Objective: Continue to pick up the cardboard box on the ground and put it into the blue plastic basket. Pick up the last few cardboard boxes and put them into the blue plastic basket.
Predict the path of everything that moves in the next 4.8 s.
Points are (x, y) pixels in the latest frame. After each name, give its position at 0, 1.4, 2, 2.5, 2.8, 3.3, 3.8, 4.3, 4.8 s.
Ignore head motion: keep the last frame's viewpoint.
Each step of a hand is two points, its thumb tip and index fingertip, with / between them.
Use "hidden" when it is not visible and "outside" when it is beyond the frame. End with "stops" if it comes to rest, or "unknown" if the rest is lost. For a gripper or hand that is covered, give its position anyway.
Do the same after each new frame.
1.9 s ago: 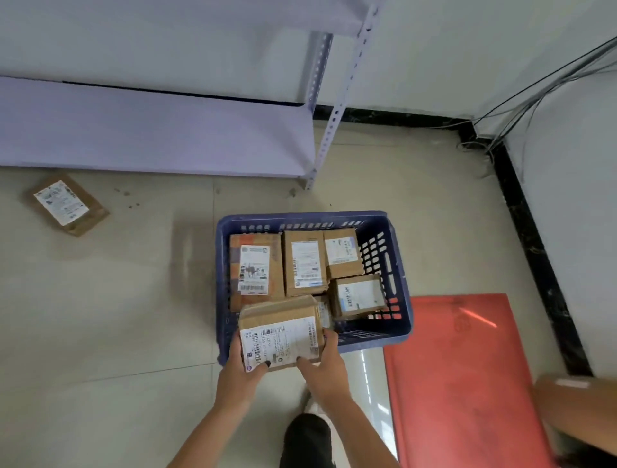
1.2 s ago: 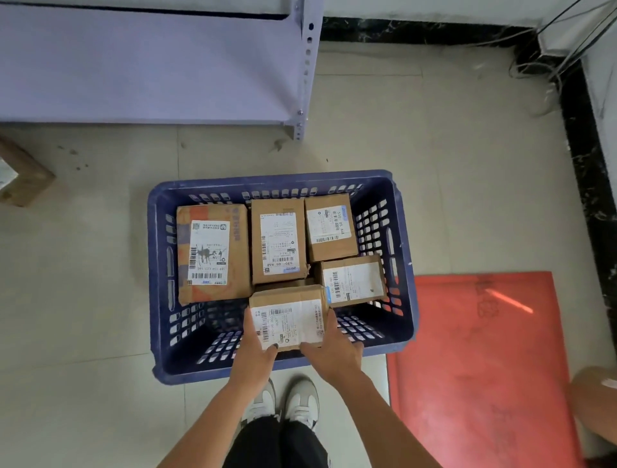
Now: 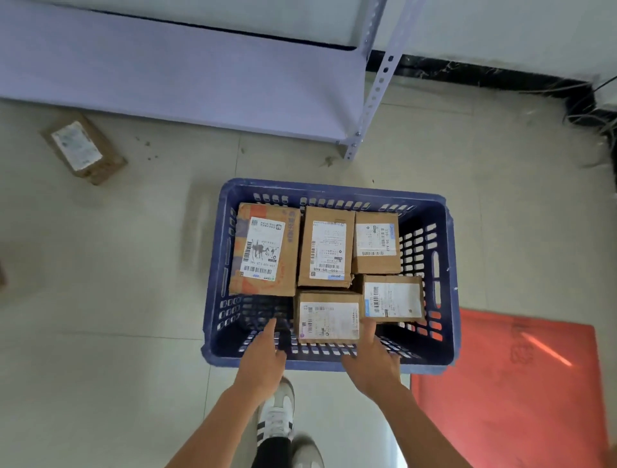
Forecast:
taped cardboard box with printed label: (83, 148) (83, 148) (84, 160) outside (110, 186) (284, 309) (263, 321) (264, 311) (266, 318)
left hand: (278, 344)/(274, 312) outside (68, 179)/(67, 171) outside (28, 167)/(16, 123) (248, 272)/(252, 242) (235, 289)/(225, 308) (230, 314)/(230, 293) (234, 309)/(240, 308)
right hand: (347, 351)/(359, 319) (25, 204)/(69, 181) (74, 171)/(98, 163) outside (64, 236)/(124, 211) (314, 300)/(319, 291) (289, 301)/(295, 309) (283, 316)/(301, 298) (279, 320)/(305, 304)

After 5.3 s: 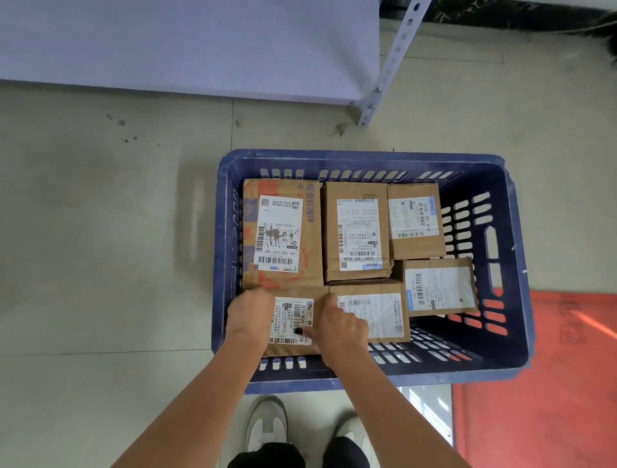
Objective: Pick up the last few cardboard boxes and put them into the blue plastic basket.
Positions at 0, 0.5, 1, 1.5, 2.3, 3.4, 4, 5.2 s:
taped cardboard box with printed label: (289, 320) (281, 326) (276, 331) stops
small cardboard box marked 5288: outside outside outside outside outside (291, 326) (372, 322) (381, 330)
left hand: (248, 307)/(257, 310) (250, 350)/(248, 313) outside outside outside (265, 455)/(239, 307) (342, 361)/(381, 293) (342, 356)/(378, 292)
right hand: (300, 324)/(330, 303) (291, 358)/(323, 308) outside outside outside (260, 435)/(311, 357) (404, 371)/(405, 359) (418, 366)/(410, 370)

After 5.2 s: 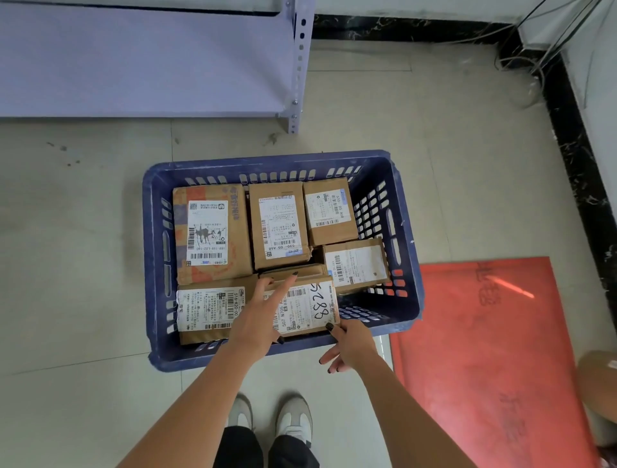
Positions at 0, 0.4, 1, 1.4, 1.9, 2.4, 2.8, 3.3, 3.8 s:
small cardboard box marked 5288: (303, 305) (290, 309) stops
flat cardboard box marked 7786: outside outside outside outside outside outside outside outside (215, 238)
left hand: (267, 329)/(291, 271) (252, 341)/(249, 266) outside outside outside outside outside outside (101, 295)/(120, 246)
right hand: (334, 331)/(329, 335) (342, 322)/(349, 314) outside outside outside outside outside outside/(13, 246) (261, 262)/(310, 227)

